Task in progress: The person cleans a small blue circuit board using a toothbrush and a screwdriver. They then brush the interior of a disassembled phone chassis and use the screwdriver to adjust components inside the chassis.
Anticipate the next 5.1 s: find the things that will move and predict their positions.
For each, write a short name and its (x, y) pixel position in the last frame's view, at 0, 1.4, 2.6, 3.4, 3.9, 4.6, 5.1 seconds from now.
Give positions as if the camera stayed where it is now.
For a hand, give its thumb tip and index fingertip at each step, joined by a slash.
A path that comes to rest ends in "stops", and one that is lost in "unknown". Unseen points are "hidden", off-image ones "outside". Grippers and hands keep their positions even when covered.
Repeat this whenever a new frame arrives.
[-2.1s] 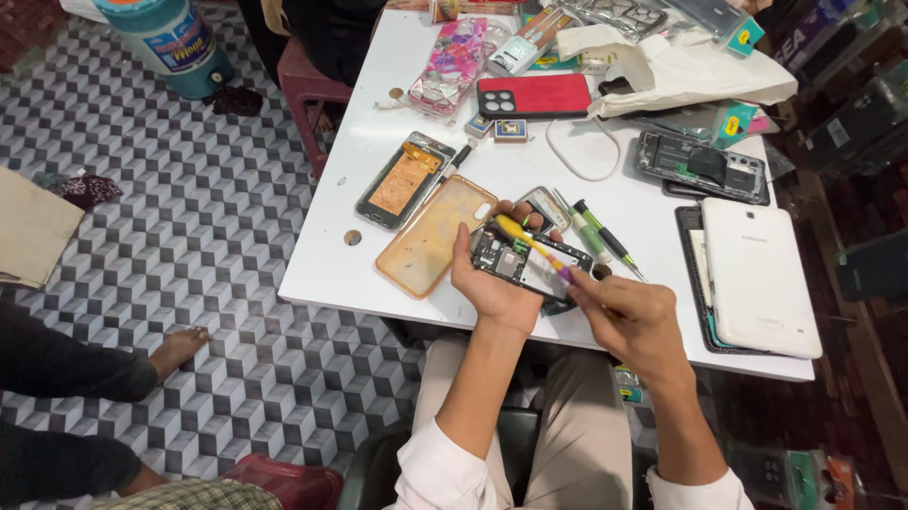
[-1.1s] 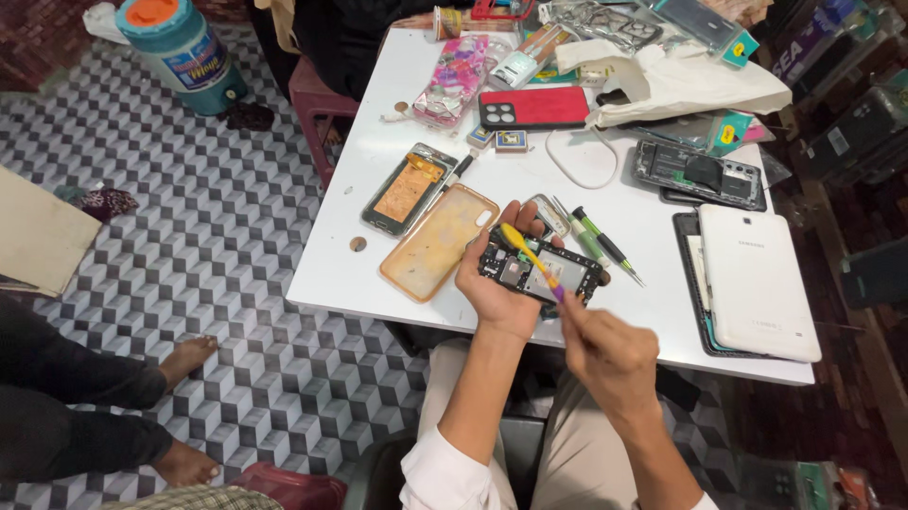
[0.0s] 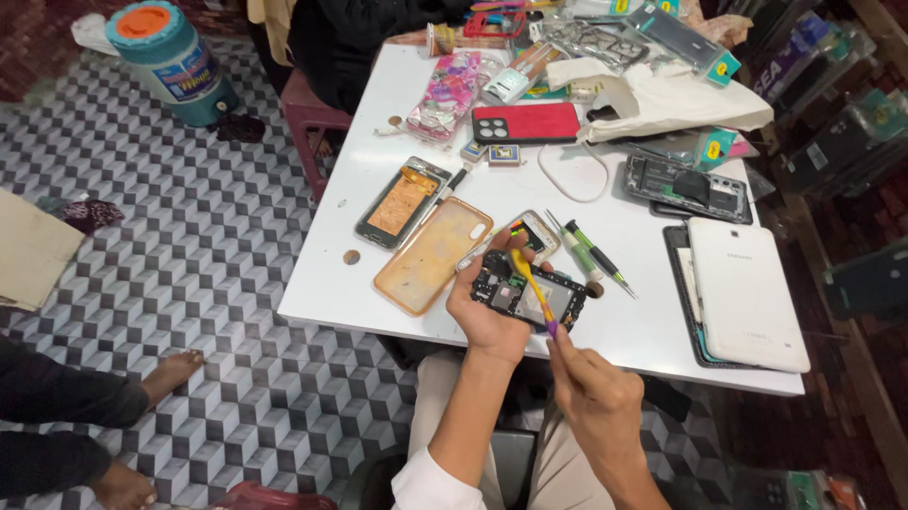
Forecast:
black disassembled phone chassis: (528, 292) (527, 313) (548, 319) (535, 315) (534, 311) (542, 304) (544, 309)
yellow and purple toothbrush: (546, 313) (520, 371) hidden (674, 269) (653, 255) stops
left hand: (474, 259)/(506, 230) (420, 278)/(515, 278) (446, 275)/(548, 269) (437, 278)/(515, 282) (443, 283)/(525, 284) (475, 308)/(560, 279) (459, 296)/(555, 272)
right hand: (549, 345)/(553, 322) (539, 414)/(530, 382) (630, 432)/(629, 406) (690, 305)/(700, 305) (616, 290)/(623, 288) (525, 306)/(541, 294) (614, 257)/(613, 231)

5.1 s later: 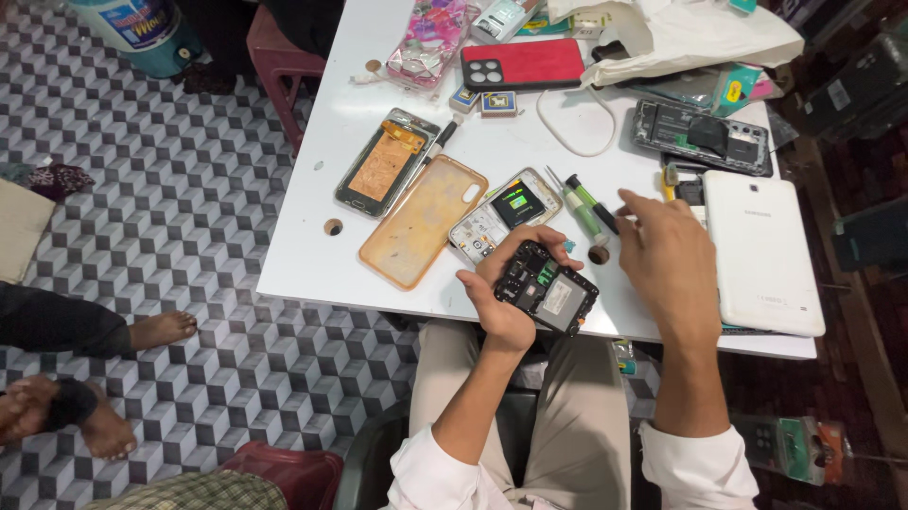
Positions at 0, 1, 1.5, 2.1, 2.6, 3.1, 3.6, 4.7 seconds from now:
light green and white screwdriver: (579, 211) (654, 219) (603, 306) (592, 306) (597, 300) (594, 302) (593, 312) (585, 322)
left hand: (452, 277)/(557, 242) (444, 257)/(546, 231) (454, 257)/(554, 231) (496, 254)/(553, 239) (503, 257)/(557, 243) (499, 258)/(552, 251) (471, 255)/(528, 254) (508, 267)/(539, 257)
right hand: (623, 222)/(623, 193) (671, 229)/(662, 213) (590, 283)/(574, 274) (558, 285)/(568, 286) (560, 281)/(572, 284) (549, 289)/(554, 280) (558, 298)/(556, 287) (553, 300)/(564, 298)

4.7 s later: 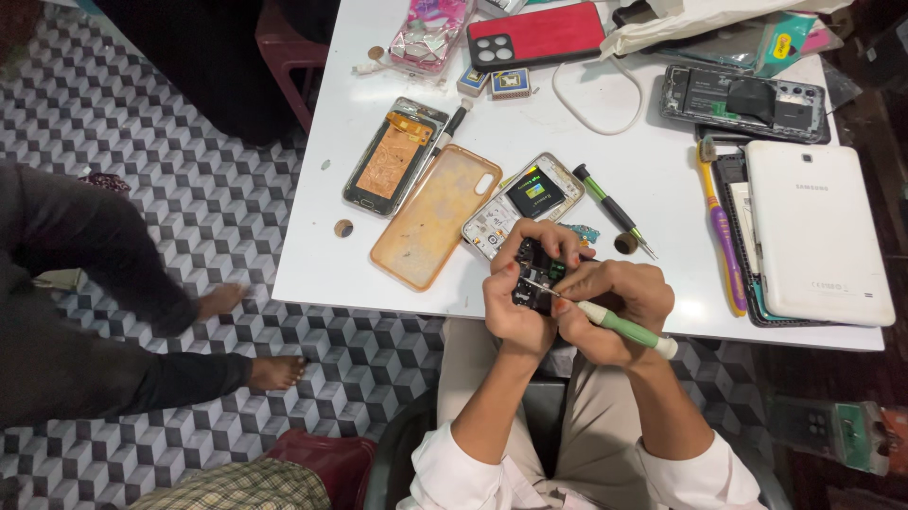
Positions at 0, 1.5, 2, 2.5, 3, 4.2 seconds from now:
black disassembled phone chassis: (550, 280) (552, 278) (550, 281) (549, 283) (554, 282) (575, 284)
light green and white screwdriver: (604, 317) (612, 322) (600, 321) (610, 319) (609, 320) (694, 255)
left hand: (514, 270)/(548, 256) (514, 269)/(552, 254) (516, 273)/(557, 255) (512, 275)/(551, 258) (514, 274)/(553, 259) (517, 232)/(561, 230)
right hand: (566, 300)/(578, 298) (583, 290)/(611, 265) (570, 288)/(591, 271) (575, 292)/(603, 274) (571, 294)/(599, 280) (624, 260)/(668, 217)

